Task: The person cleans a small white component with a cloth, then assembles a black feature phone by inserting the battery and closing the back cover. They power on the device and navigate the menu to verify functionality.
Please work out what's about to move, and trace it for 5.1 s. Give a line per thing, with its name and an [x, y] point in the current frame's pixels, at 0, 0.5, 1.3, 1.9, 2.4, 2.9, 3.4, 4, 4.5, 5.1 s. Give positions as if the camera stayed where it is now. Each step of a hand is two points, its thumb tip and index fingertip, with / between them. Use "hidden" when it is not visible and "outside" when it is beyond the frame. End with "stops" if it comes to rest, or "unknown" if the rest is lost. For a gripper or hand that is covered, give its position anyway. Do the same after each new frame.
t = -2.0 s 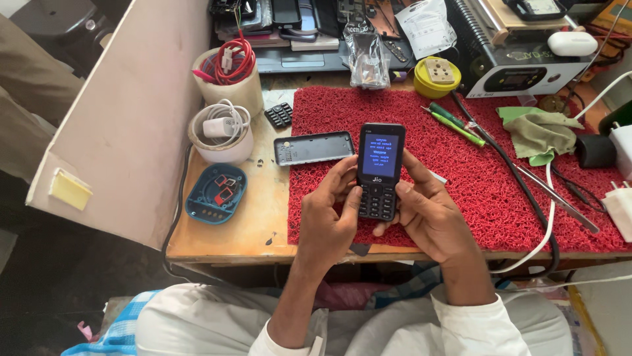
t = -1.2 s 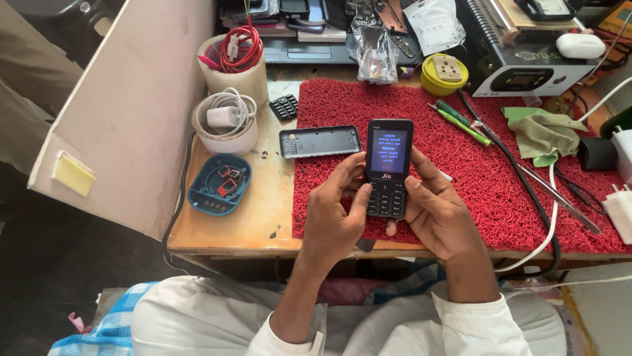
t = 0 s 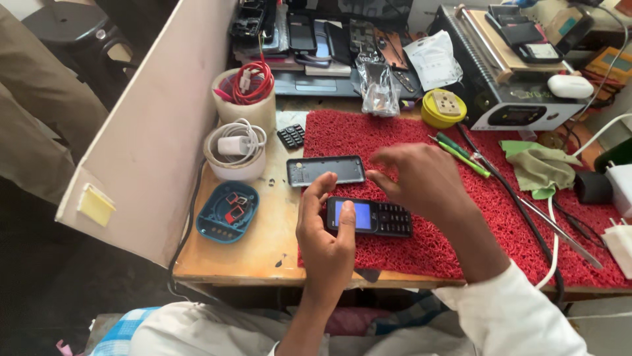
black Jio feature phone: [368, 218] [366, 217] [380, 232] [374, 221] [420, 235] [455, 278] [396, 286] [375, 289] [381, 296] [388, 304]
black phone back cover: [326, 171] [352, 151] [382, 206] [443, 203] [499, 200] [432, 240] [391, 270] [385, 283] [385, 289] [388, 299]
left hand: [346, 204]/[329, 176] [337, 201]/[303, 169] [382, 231]/[330, 165] [367, 227]/[349, 182] [378, 243]/[418, 207] [424, 291]/[449, 283] [333, 255]/[366, 210] [376, 271]/[361, 223] [397, 281]/[375, 232] [381, 295]/[384, 264]
right hand: [367, 184]/[368, 163] [372, 161]/[368, 147] [406, 222]/[407, 198] unknown

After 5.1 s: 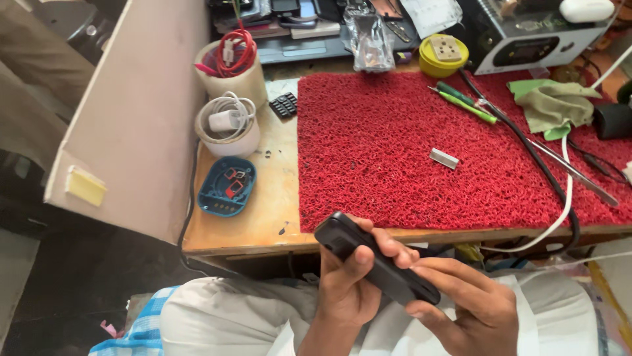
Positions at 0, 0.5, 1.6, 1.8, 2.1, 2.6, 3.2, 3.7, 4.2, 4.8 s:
black Jio feature phone: [375, 263] [368, 272] [385, 288] [386, 287] [387, 311] [366, 294] [392, 309] [396, 275] [367, 283] [395, 267]
black phone back cover: [379, 259] [370, 267] [387, 284] [388, 284] [392, 308] [368, 289] [394, 304] [399, 268] [373, 275] [404, 268]
left hand: [364, 255]/[367, 224] [349, 268]/[352, 239] [354, 276]/[369, 261] [355, 269]/[370, 255] [379, 286]/[374, 273] [318, 227]/[336, 255] [387, 332]/[387, 289] [332, 235]/[342, 193] [304, 261]/[357, 200] [415, 293]/[407, 218]
right hand: [408, 307]/[419, 268] [397, 314]/[411, 275] [388, 303]/[400, 271] [392, 301]/[402, 274] [410, 276]/[390, 290] [391, 326]/[394, 288] [437, 337]/[430, 299] [423, 313]/[430, 275] [382, 321]/[393, 288] [455, 292]/[441, 270]

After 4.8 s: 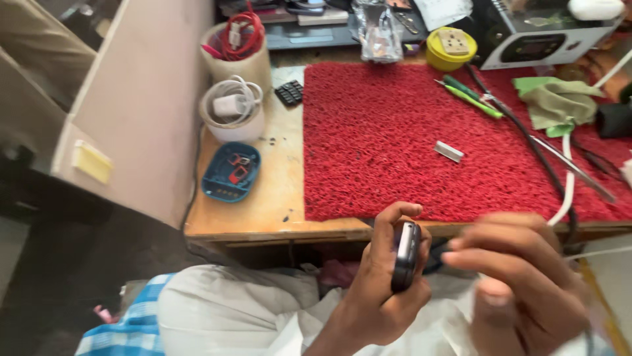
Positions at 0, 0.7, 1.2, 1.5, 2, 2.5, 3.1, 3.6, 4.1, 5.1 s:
black Jio feature phone: [404, 256] [445, 279] [436, 278] [467, 260] [466, 278] [449, 281] [459, 289] [445, 263] [455, 294] [438, 295]
black phone back cover: [413, 257] [451, 286] [464, 273] [471, 266] [469, 285] [451, 286] [460, 293] [445, 249] [455, 286] [440, 284]
left hand: [424, 282]/[417, 208] [451, 302]/[448, 277] [460, 294]/[454, 265] [475, 289]/[459, 244] [479, 311]/[464, 262] [467, 291]/[454, 263] [470, 301]/[465, 269] [391, 224]/[413, 222] [449, 315]/[441, 274] [427, 312]/[419, 275]
right hand: [474, 278]/[455, 258] [488, 237]/[462, 265] [431, 235]/[447, 254] [557, 196]/[508, 239] [544, 229]/[494, 257] [512, 224]/[478, 253] [519, 224]/[482, 261] [481, 285]/[480, 245] [472, 313]/[471, 273] [513, 323]/[501, 286]

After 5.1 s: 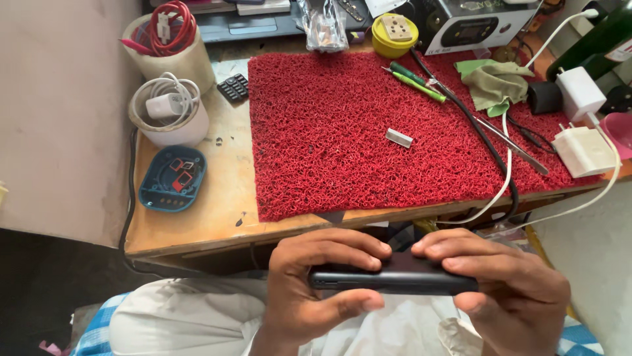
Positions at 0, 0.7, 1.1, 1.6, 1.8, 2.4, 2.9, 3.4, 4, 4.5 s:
black Jio feature phone: [393, 283] [405, 287] [428, 277] [434, 292] [428, 274] [403, 274] [361, 264] [371, 273] [370, 276] [367, 249]
black phone back cover: [395, 271] [407, 280] [427, 267] [433, 283] [428, 267] [389, 265] [366, 263] [375, 270] [374, 273] hidden
left hand: [383, 302]/[374, 264] [415, 311]/[399, 275] [376, 294]/[384, 262] [372, 310]/[376, 280] [366, 281]/[371, 254] [377, 215]/[409, 219] [333, 216]/[368, 204] [357, 271]/[352, 220] [361, 276]/[351, 231] [356, 230]/[361, 211]
right hand: [463, 301]/[452, 266] [441, 299]/[435, 265] [461, 284]/[462, 255] [459, 302]/[462, 267] [443, 275]/[445, 249] [399, 194]/[397, 191] [376, 300]/[385, 268] [377, 294]/[398, 272] [374, 288]/[393, 283] [398, 258]/[398, 241]

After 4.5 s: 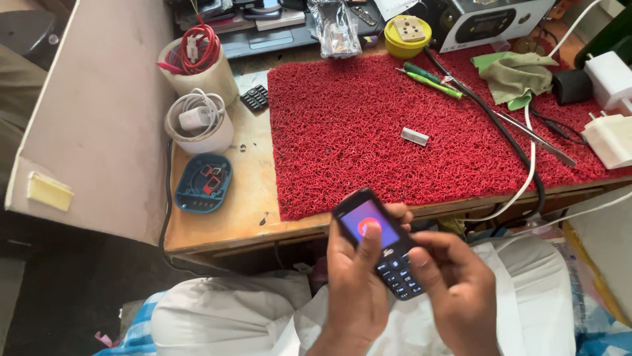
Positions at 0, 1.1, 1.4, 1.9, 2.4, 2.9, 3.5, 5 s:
black Jio feature phone: [381, 245] [383, 245] [385, 245] [375, 258] [381, 263] [384, 272] [394, 276] [390, 226]
left hand: [367, 226]/[373, 209] [341, 202]/[395, 186] [382, 232]/[376, 175] [360, 208]/[371, 207] [381, 249]/[376, 204] [377, 249]/[380, 212] [391, 262]/[386, 205] [407, 256]/[363, 183]
right hand: [413, 255]/[414, 238] [400, 264]/[377, 240] [406, 267]/[385, 231] [400, 280]/[376, 244] [406, 284]/[380, 248] [412, 301]/[391, 256] [429, 308]/[402, 260] [413, 291]/[414, 207]

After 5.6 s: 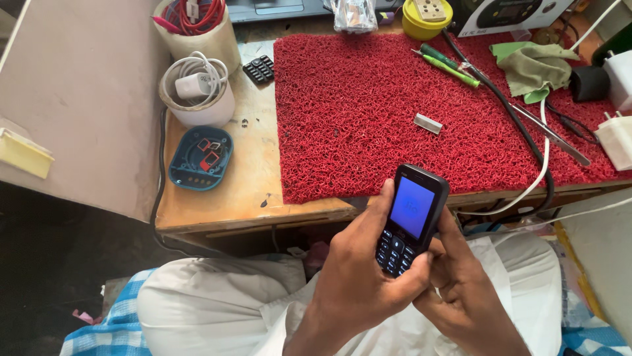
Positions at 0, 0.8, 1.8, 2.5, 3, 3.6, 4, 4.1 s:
black Jio feature phone: [410, 222] [414, 216] [408, 210] [367, 199] [357, 191] [387, 219] [378, 224] [375, 230]
black phone back cover: hidden hidden hidden [388, 171] [352, 85] stops
left hand: [424, 259]/[388, 180] [426, 253]/[396, 174] [426, 244]/[394, 171] [391, 217]/[345, 158] [382, 207]/[308, 150] [366, 219]/[340, 165] stops
right hand: [415, 290]/[438, 202] [412, 278]/[440, 193] [424, 285]/[436, 198] [434, 195]/[410, 154] [404, 204]/[379, 172] [419, 239]/[374, 206] [404, 253]/[378, 213] [401, 259]/[380, 217]

